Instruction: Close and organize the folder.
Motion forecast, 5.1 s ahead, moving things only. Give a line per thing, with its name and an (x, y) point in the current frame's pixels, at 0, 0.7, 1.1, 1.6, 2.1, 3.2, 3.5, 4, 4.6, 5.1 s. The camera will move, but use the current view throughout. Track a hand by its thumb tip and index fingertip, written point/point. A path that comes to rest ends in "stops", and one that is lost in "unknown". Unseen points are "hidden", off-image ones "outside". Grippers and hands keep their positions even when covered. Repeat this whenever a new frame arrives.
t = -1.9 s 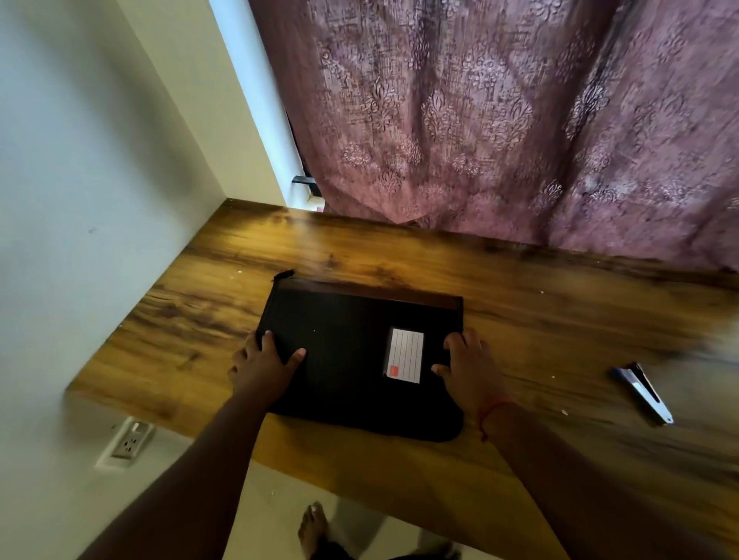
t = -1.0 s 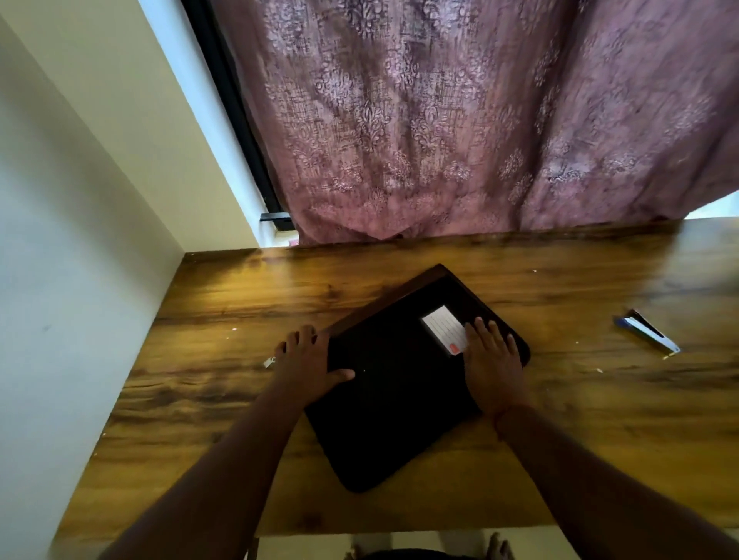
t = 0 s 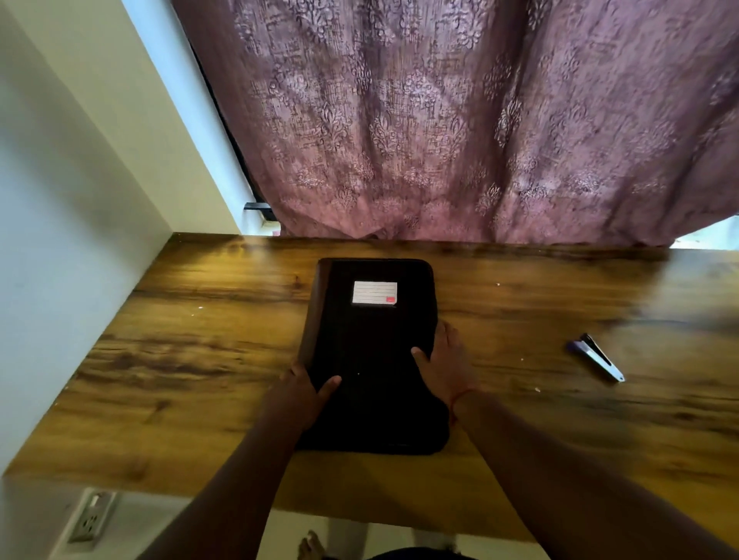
black zippered folder: (372, 349) (372, 354) (366, 356) (362, 357) (352, 360) (345, 361) (347, 360) (349, 359) (348, 360) (357, 360)
left hand: (334, 377)/(293, 368) (334, 380)/(299, 362) (319, 383)/(307, 364) (303, 389)/(303, 369) (248, 459)/(267, 446) (255, 456)/(259, 452) (258, 458)/(271, 444) (261, 450)/(266, 445) (259, 449)/(260, 448) (255, 453)/(263, 447)
right hand: (418, 347)/(440, 322) (421, 363)/(444, 339) (396, 425)/(429, 402) (278, 464)/(292, 480) (265, 455)/(284, 465) (262, 459)/(277, 462) (269, 457)/(278, 460) (285, 456)/(290, 467) (354, 465)/(351, 477) (425, 471)/(427, 484)

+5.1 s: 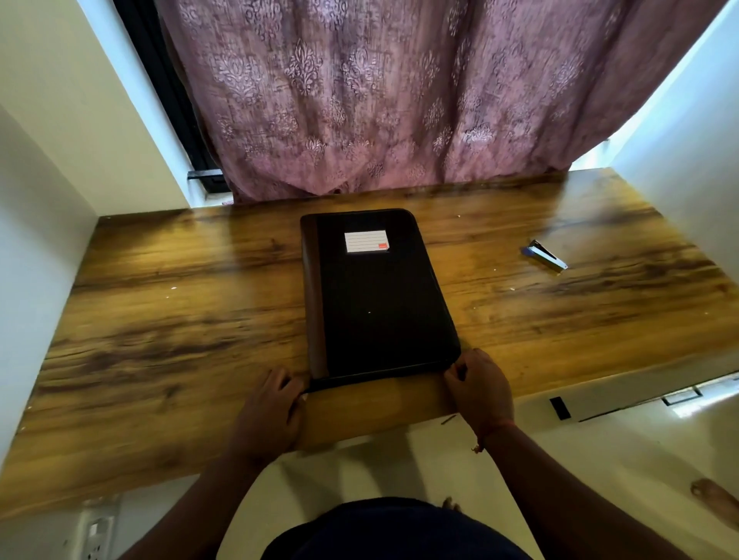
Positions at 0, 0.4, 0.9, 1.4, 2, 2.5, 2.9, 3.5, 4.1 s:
left hand: (301, 398)/(302, 395) (300, 405)/(300, 393) (401, 346)/(375, 324) (436, 334)/(413, 307) (437, 336)/(415, 305) (426, 258)/(402, 240) (429, 258)/(405, 238) (426, 256)/(403, 236) (401, 255)/(386, 237)
right hand: (453, 367)/(460, 374) (462, 339)/(469, 345) (459, 335)/(460, 333) (454, 320)/(464, 317) (433, 262)/(438, 263) (422, 249)/(425, 251) (414, 225)/(419, 224) (407, 216)/(412, 215) (382, 204)/(382, 209)

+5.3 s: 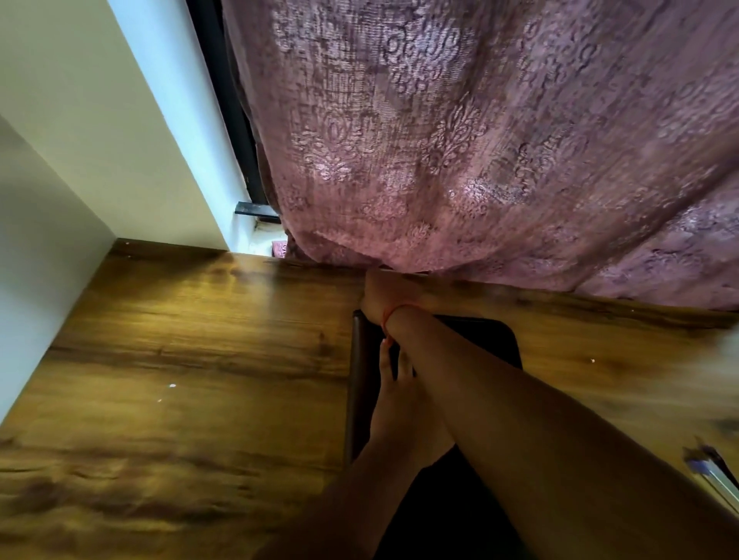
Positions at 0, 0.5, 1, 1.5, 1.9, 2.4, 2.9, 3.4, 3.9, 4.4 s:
black zippered folder: (439, 430) (440, 435) (444, 440) (452, 459) (470, 474) (486, 505) (469, 497) (478, 500) stops
silver and blue stapler: (716, 476) (716, 476) (716, 476) (716, 476) (716, 476) (716, 476) (716, 476) (711, 470) (600, 430) (582, 444)
right hand: (372, 296)/(376, 281) (368, 300)/(363, 304) (372, 300)/(375, 298) (475, 356)/(482, 323) (510, 415)/(512, 370) (530, 453)/(528, 408) (524, 458)/(526, 415) (706, 499)/(727, 466) (628, 464)/(621, 425) (605, 468)/(598, 450)

